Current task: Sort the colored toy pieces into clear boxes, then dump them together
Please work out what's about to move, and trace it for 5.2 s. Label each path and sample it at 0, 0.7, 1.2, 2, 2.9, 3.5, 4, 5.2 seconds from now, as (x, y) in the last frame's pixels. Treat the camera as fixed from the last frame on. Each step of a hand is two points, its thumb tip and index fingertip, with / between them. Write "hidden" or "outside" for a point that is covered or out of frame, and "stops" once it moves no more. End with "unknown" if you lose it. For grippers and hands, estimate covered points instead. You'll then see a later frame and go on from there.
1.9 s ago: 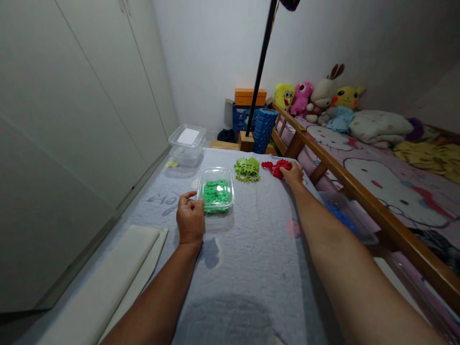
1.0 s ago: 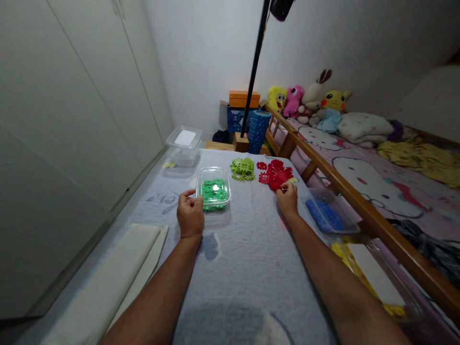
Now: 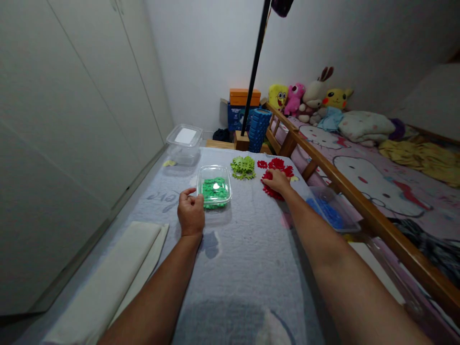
pile of red toy pieces: (275, 179) (260, 210) (264, 208) (264, 208) (264, 208) (264, 208) (266, 205) hidden
right hand: (263, 181)/(266, 173) (248, 197)/(247, 196) (277, 168)/(288, 163) unknown

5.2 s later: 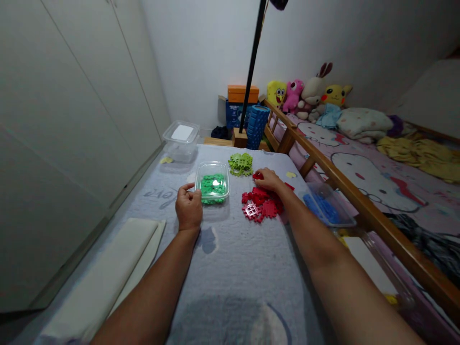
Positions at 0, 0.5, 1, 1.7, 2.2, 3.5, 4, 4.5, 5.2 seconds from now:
pile of red toy pieces: hidden (262, 214) (261, 213) (250, 233) (248, 235) (249, 245) stops
clear box of green pieces: (213, 184) (213, 184) (213, 184) (213, 184) (213, 184) (214, 184) (218, 185) (257, 179) (270, 179)
red square grid piece: (250, 210) (245, 221) (224, 244) stops
left hand: (199, 190)/(195, 186) (200, 190)/(195, 186) (200, 190)/(195, 186) (200, 190)/(195, 186) (199, 190)/(195, 186) (199, 188)/(198, 184) (201, 190)/(202, 186) stops

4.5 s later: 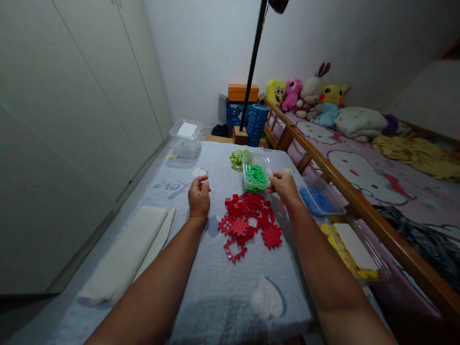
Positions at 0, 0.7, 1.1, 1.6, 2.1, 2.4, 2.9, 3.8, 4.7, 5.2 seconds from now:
clear box of green pieces: (257, 173) (270, 173) (277, 169) (289, 168) (296, 169) (296, 169) (298, 171) (297, 169) (299, 170) (303, 170)
right hand: (268, 178)/(267, 179) (262, 181)/(264, 177) (270, 177)/(269, 174) (289, 173)/(286, 169) (297, 174)/(295, 172) (297, 173)/(296, 174) (298, 173)/(297, 175) (294, 171)/(294, 170) (298, 172)/(296, 174) (296, 173)/(295, 170)

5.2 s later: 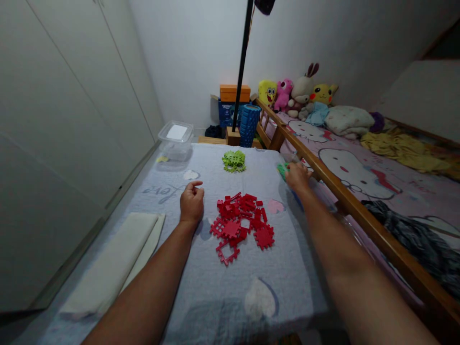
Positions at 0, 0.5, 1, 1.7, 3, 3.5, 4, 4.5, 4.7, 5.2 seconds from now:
clear lidded box with white label: (176, 137) (176, 137) (176, 137) (176, 137) (176, 135) (182, 139) (195, 184) (196, 189) (196, 189) (199, 194)
left hand: (203, 190)/(202, 184) (203, 191)/(204, 186) (209, 194)/(212, 190) (203, 183)/(206, 179) (183, 159)/(184, 150) (189, 169)/(193, 155) (201, 215)/(205, 202) (209, 207)/(205, 200) (209, 206)/(205, 202) (211, 214)/(202, 201)
right hand: (287, 172)/(286, 169) (243, 197)/(242, 193) (242, 199)/(236, 196) (246, 197)/(241, 195) (246, 196)/(244, 195) (245, 197)/(244, 195) (245, 198)/(244, 195) (245, 199)/(243, 196) (249, 197)/(246, 194) (218, 180)/(220, 179)

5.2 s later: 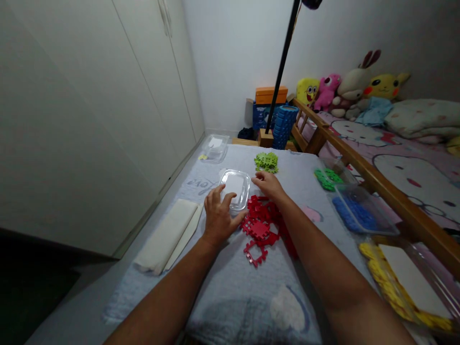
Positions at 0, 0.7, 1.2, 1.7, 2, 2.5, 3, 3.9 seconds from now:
clear lidded box with white label: (234, 190) (235, 190) (237, 191) (237, 192) (237, 192) (237, 193) (238, 192) (236, 199)
left hand: (243, 210)/(235, 197) (242, 211)/(230, 191) (242, 212)/(231, 191) (244, 212)/(231, 192) (244, 212)/(232, 192) (243, 212)/(231, 192) (244, 210)/(231, 193) (218, 193)/(223, 195)
right hand: (251, 179)/(252, 179) (249, 178)/(248, 176) (251, 179)/(250, 176) (254, 181)/(250, 172) (256, 188)/(250, 171) (253, 187)/(252, 172) (250, 191)/(246, 190) (251, 198)/(245, 192)

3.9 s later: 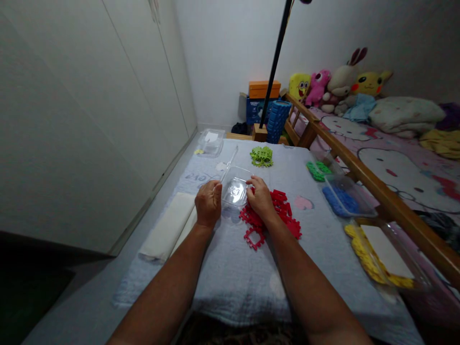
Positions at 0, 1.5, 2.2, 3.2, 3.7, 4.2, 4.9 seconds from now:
pile of red toy pieces: (269, 217) (269, 217) (269, 215) (279, 217) (284, 215) (284, 216) (282, 212)
clear lidded box with white label: (236, 190) (235, 195) (235, 196) (234, 195) (237, 197) stops
right hand: (248, 190)/(243, 184) (234, 211)/(238, 209) (249, 203)/(250, 189) (239, 245)/(240, 215) (256, 224)/(252, 216) (256, 222)/(256, 213) (266, 228)/(257, 212)

